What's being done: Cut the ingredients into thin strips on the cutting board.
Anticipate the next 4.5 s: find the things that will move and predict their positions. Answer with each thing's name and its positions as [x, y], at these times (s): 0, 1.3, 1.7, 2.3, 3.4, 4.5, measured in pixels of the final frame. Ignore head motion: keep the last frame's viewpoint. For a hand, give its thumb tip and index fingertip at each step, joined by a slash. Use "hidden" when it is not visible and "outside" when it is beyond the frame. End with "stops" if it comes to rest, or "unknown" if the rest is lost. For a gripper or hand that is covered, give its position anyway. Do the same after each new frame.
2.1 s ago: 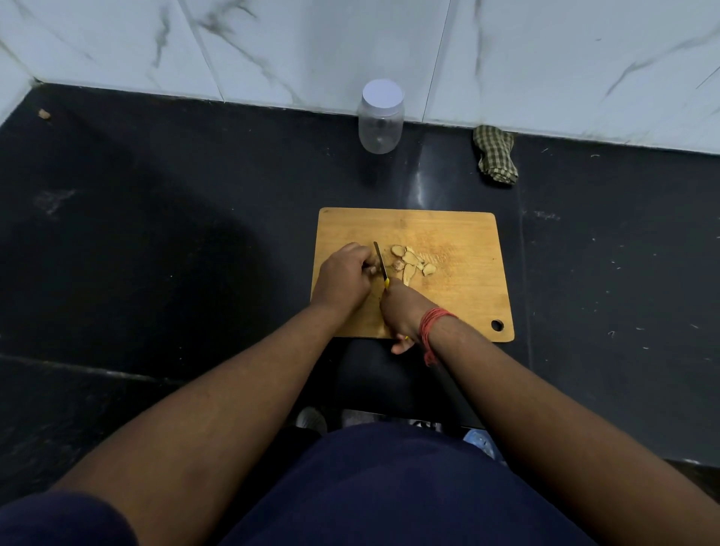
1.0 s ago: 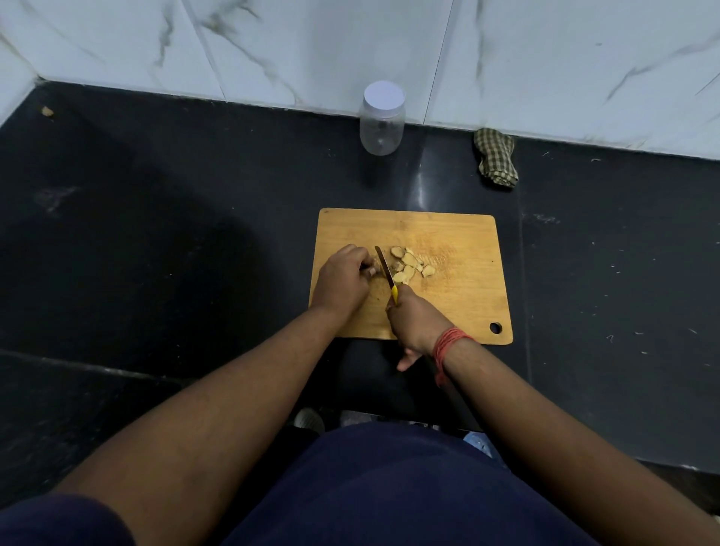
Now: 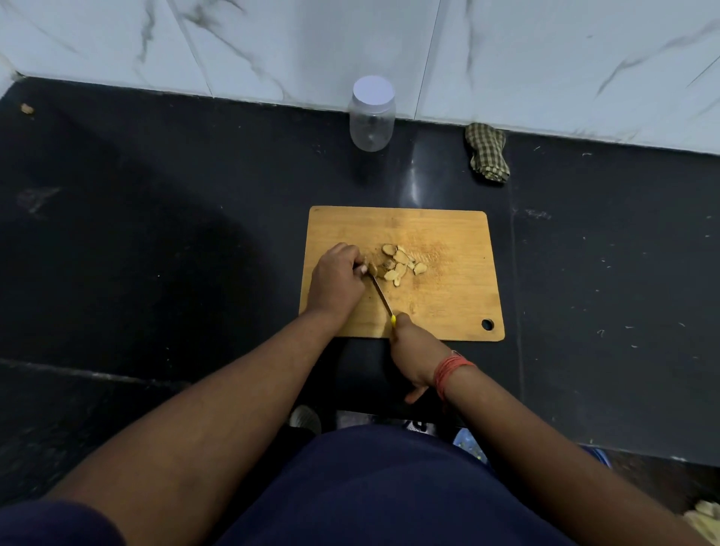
yellow-handled knife: [389, 311] [371, 274] [376, 289] [396, 288] [379, 282] [372, 276]
right hand: [399, 333]/[397, 324] [366, 323]/[376, 331] [383, 311]/[384, 301] [396, 311]/[392, 297] [383, 307]/[377, 295] [380, 310]/[372, 294]

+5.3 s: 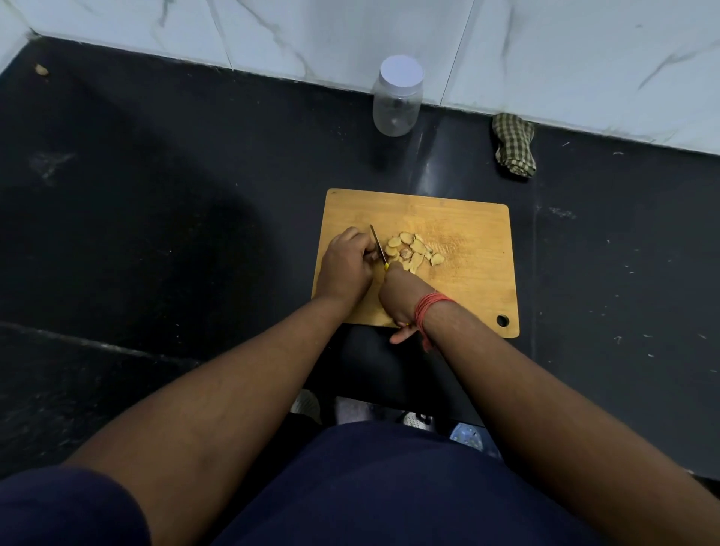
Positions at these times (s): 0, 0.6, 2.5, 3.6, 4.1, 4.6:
yellow-handled knife: [384, 260] [407, 310] [381, 263] [402, 297] stops
ginger: [375, 252] [378, 255] [375, 255] [370, 263] [374, 274] [371, 273]
left hand: [367, 254]/[368, 258] [372, 253]/[371, 256] [365, 256]/[367, 260] [374, 267]/[367, 261] [375, 276]/[371, 269] [375, 275]/[371, 272]
right hand: [372, 313]/[387, 315] [411, 337]/[401, 329] [385, 289]/[387, 280] [397, 313]/[397, 316] [390, 319]/[390, 322] [390, 314]/[390, 317]

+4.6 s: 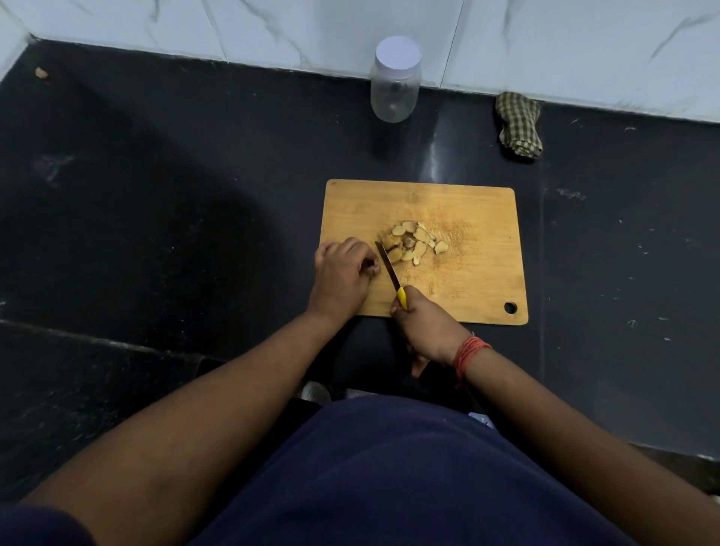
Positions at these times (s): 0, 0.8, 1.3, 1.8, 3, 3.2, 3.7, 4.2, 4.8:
yellow-handled knife: [398, 286] [391, 281] [389, 277] [388, 279] [467, 278] [460, 267] [457, 283] [461, 287] [467, 274]
ginger: [372, 263] [374, 264] [375, 262] [374, 263] [433, 244] [434, 245] [430, 261] [427, 259] [410, 252]
left hand: [377, 265]/[372, 262] [377, 264]/[372, 263] [373, 264]/[373, 263] [372, 263]/[372, 263] [423, 259]/[430, 231] [430, 259]/[434, 228] [425, 278]/[428, 247] [423, 277]/[427, 243] [410, 262]/[407, 236]
right hand: [392, 304]/[392, 307] [390, 304]/[386, 304] [394, 307]/[386, 302] [393, 319]/[386, 306] [460, 298]/[458, 296] [470, 297]/[466, 278] [462, 309]/[459, 293] [464, 312]/[461, 284] [466, 297]/[465, 281]

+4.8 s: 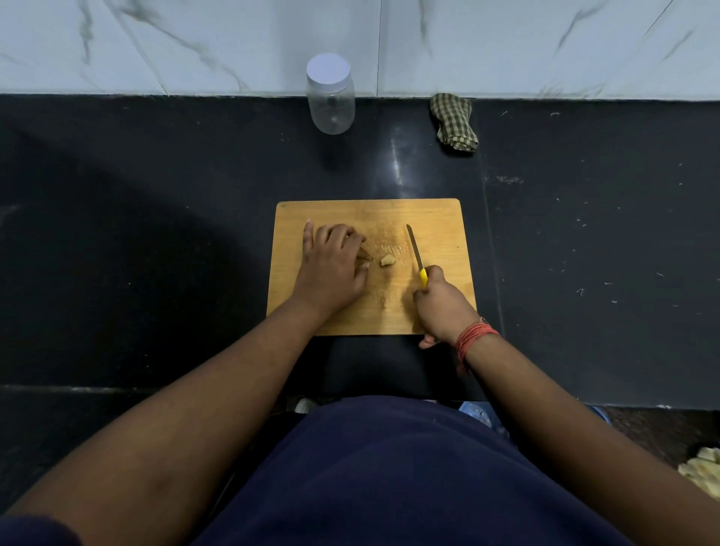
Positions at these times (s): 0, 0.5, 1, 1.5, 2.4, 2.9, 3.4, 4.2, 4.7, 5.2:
yellow-handled knife: [421, 267] [412, 264] [404, 262] [403, 262] [425, 268] [424, 264] [416, 278] [401, 287] [403, 300] [417, 298]
ginger: [366, 254] [346, 255] [343, 261] [338, 263] [387, 258] [385, 265] stops
left hand: [366, 264]/[361, 240] [340, 266]/[332, 244] [333, 273]/[327, 260] [326, 286]/[319, 275] [392, 255]/[392, 242] [388, 267]/[383, 254] [389, 269]/[383, 246] [376, 267]/[382, 269] [373, 265]/[379, 267] [379, 268]/[379, 268]
right hand: [422, 289]/[421, 275] [411, 284]/[410, 271] [401, 281]/[401, 270] [399, 280]/[399, 267] [418, 285]/[420, 278] [415, 279]/[416, 273] [410, 297]/[409, 298] [405, 311]/[397, 306] [412, 330]/[398, 315] [419, 323]/[411, 320]

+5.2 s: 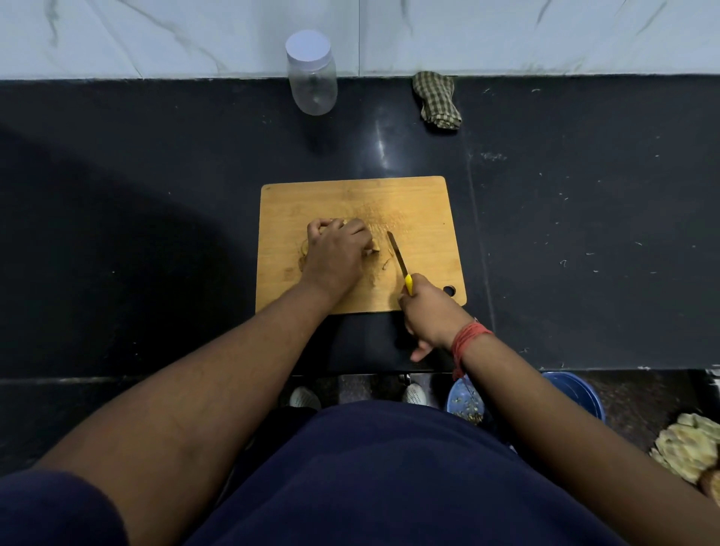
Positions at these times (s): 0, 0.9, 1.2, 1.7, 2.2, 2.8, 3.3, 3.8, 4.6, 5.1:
yellow-handled knife: [405, 274] [385, 264] [388, 276] [411, 280] [387, 270] [384, 272] [399, 275] [384, 269] [385, 275] [407, 282]
right hand: [408, 298]/[401, 296] [391, 294]/[380, 280] [392, 304]/[381, 294] [410, 303]/[403, 303] [395, 299]/[383, 291] [387, 296]/[386, 287] [404, 299]/[395, 292] [391, 293]/[382, 287] [395, 309]/[382, 300] [405, 304]/[399, 301]

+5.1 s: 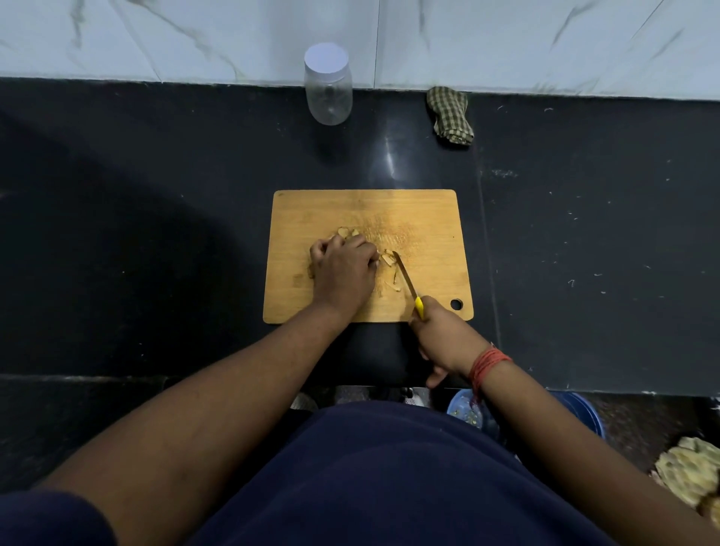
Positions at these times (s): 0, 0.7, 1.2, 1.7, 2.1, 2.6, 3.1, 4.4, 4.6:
yellow-handled knife: [415, 296] [402, 304] [402, 309] [409, 292] [408, 293] [420, 287] [398, 287] [405, 306] [418, 303]
ginger: [379, 259] [348, 245] [347, 245] [347, 245] [342, 243] [343, 241] [343, 244] [370, 240] [371, 240]
left hand: [376, 260]/[374, 257] [347, 279]/[344, 262] [347, 282]/[344, 266] [343, 276]/[336, 258] [379, 290]/[378, 263] [380, 289]/[380, 264] [339, 269]/[333, 248] [366, 251]/[370, 241] [366, 249]/[370, 246]
right hand: [412, 318]/[406, 315] [406, 324]/[401, 323] [396, 331]/[397, 337] [400, 309]/[400, 317] [405, 309]/[402, 316] [424, 305]/[416, 303] [398, 306]/[393, 306] [405, 321]/[402, 316] [417, 319]/[414, 313]

